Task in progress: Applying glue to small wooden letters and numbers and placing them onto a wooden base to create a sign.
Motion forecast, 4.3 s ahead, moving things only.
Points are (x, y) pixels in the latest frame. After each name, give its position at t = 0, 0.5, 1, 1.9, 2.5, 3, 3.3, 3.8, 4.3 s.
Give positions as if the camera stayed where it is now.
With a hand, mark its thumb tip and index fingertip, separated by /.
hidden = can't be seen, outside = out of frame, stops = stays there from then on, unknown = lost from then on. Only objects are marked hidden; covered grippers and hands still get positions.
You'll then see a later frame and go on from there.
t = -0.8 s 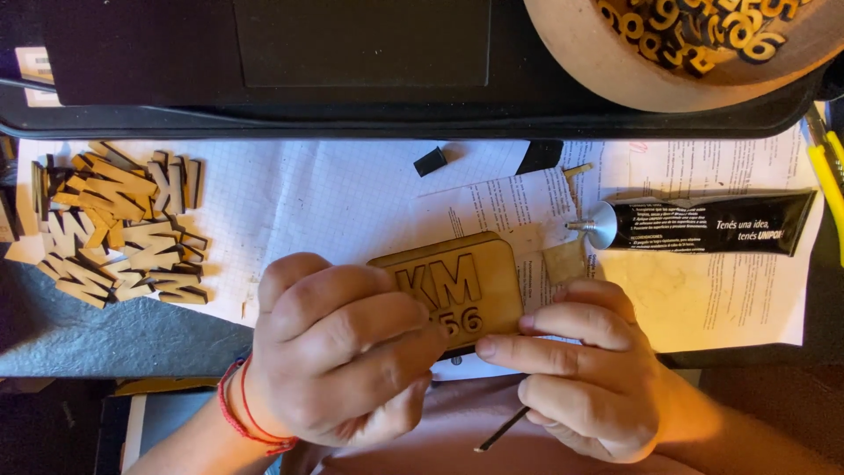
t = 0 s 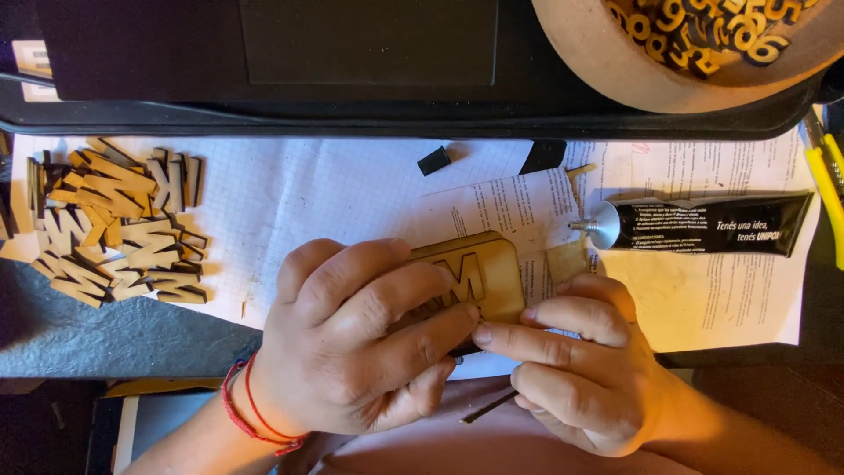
thin wooden glue stick: (494, 405) (590, 396) (537, 406) (494, 405) (506, 407) (501, 403) (504, 403) (817, 329) hidden
left hand: (443, 362)/(475, 316) (328, 331)/(334, 312) (318, 317)/(334, 316) (280, 313)/(297, 309) (404, 355)/(465, 322) (410, 357)/(473, 317) (408, 356)/(475, 316) (249, 406)/(304, 381) (461, 381)/(529, 263)
right hand: (522, 391)/(522, 377) (608, 393)/(589, 369) (566, 396)/(552, 374) (533, 373)/(531, 383) (546, 393)/(538, 382) (541, 389)/(534, 380) (546, 393)/(536, 380) (812, 346)/(767, 329) (830, 333)/(790, 325)

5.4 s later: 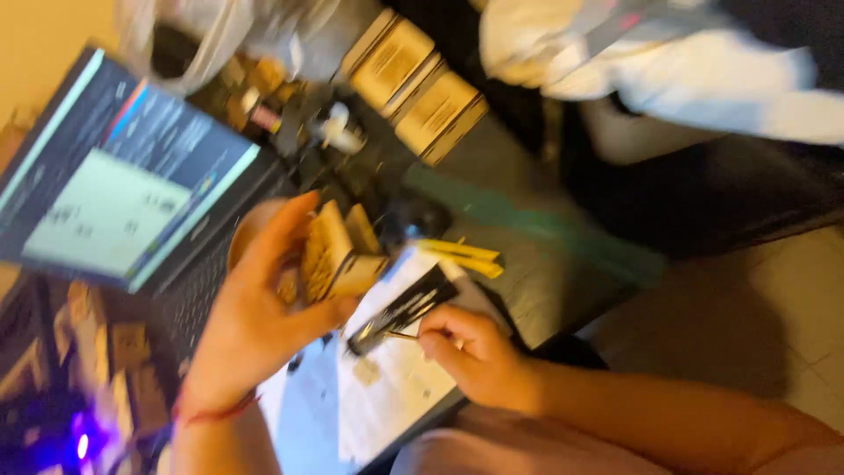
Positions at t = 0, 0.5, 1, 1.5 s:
wooden KM 656 sign box: (338, 256) (260, 472) outside outside
thin wooden glue stick: (409, 336) (348, 391) (327, 401) (248, 457)
left hand: (353, 307)/(315, 206) outside/(220, 444) outside outside
right hand: (423, 340)/(423, 350) (371, 378)/(361, 381) (351, 389)/(345, 381) outside/(255, 473)

